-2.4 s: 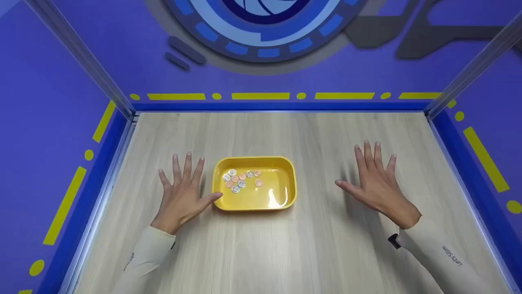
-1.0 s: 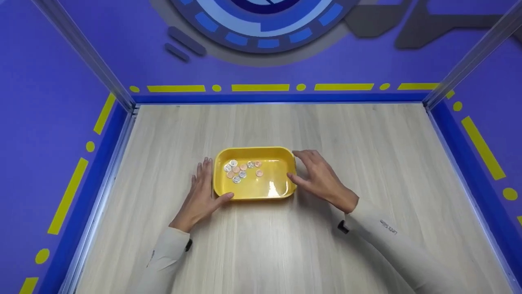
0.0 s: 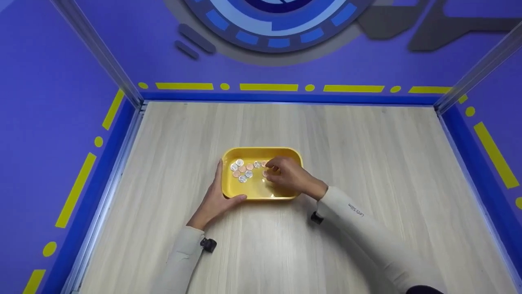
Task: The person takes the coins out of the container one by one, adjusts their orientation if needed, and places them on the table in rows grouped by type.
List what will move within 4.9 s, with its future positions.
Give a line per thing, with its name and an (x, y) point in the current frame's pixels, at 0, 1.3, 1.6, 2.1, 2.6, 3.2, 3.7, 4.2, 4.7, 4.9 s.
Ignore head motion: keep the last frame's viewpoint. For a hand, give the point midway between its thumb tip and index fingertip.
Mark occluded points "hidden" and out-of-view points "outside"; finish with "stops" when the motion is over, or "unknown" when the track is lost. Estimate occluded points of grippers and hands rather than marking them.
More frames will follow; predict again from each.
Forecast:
copper coin: (265, 174) hidden (273, 164) (287, 163) (305, 162) (311, 164) (315, 165) (314, 166) hidden hidden
right hand: (270, 176) (269, 176) (272, 173) (288, 168) (306, 167) (317, 170) (318, 168) (316, 167) (308, 166) (302, 164)

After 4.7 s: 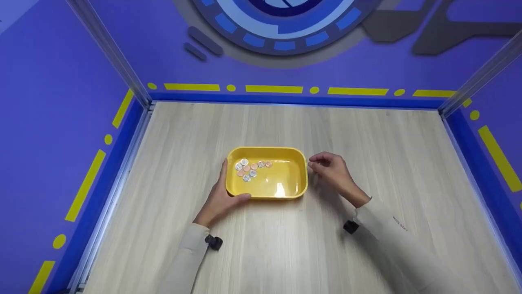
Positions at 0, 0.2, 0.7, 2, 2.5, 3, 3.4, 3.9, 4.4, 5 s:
silver coin: (253, 173) (253, 173) (253, 173) (253, 173) (253, 173) (252, 174) (255, 177) (266, 173) (277, 169) (299, 164)
right hand: (312, 166) (306, 164) (286, 164) (263, 173) (258, 174) (256, 176) (258, 179) (264, 179) (281, 174) (301, 167)

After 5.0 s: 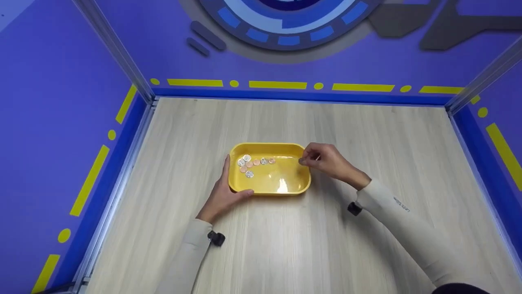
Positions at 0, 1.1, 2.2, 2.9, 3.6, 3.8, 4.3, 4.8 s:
silver coin: (302, 161) (319, 173) (321, 173) (321, 173) (321, 173) hidden hidden hidden
right hand: (305, 164) (323, 177) (322, 170) (300, 157) (272, 163) (266, 163) (254, 164) (249, 163)

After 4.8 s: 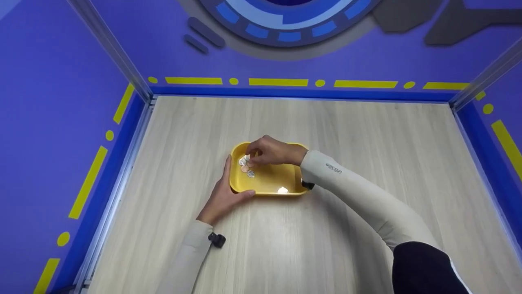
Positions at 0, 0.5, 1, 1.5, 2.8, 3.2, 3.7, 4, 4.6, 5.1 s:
copper coin: (250, 165) (249, 166) (249, 167) hidden (270, 169) (284, 168) (319, 160) (331, 161) stops
right hand: (250, 163) (252, 169) (252, 171) (252, 171) (272, 173) (286, 171) (320, 163) (332, 165) stops

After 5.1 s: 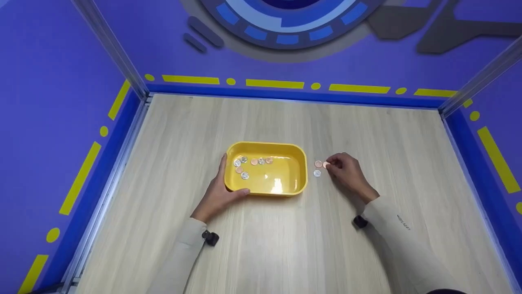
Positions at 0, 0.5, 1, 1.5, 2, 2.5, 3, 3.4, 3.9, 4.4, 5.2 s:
right hand: (329, 167) (327, 169) (326, 170) (325, 163) (308, 155) (288, 151) (273, 153) (266, 158) (258, 160) (254, 161) (245, 167)

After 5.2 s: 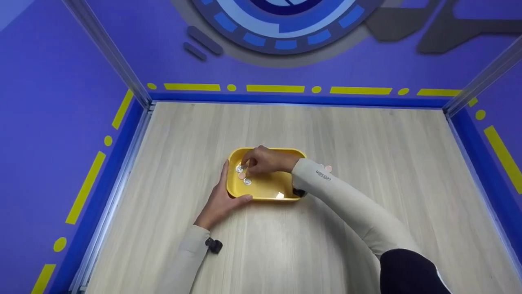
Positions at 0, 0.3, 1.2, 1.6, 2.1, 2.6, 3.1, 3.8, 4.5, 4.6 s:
silver coin: (239, 169) (239, 169) (238, 172) (238, 173) (239, 174) (241, 176) (252, 173) (268, 168) (297, 159) (304, 161)
right hand: (247, 173) (243, 174) (240, 174) (240, 175) (245, 177) (244, 178) (245, 179) (270, 170) (301, 162) (308, 163)

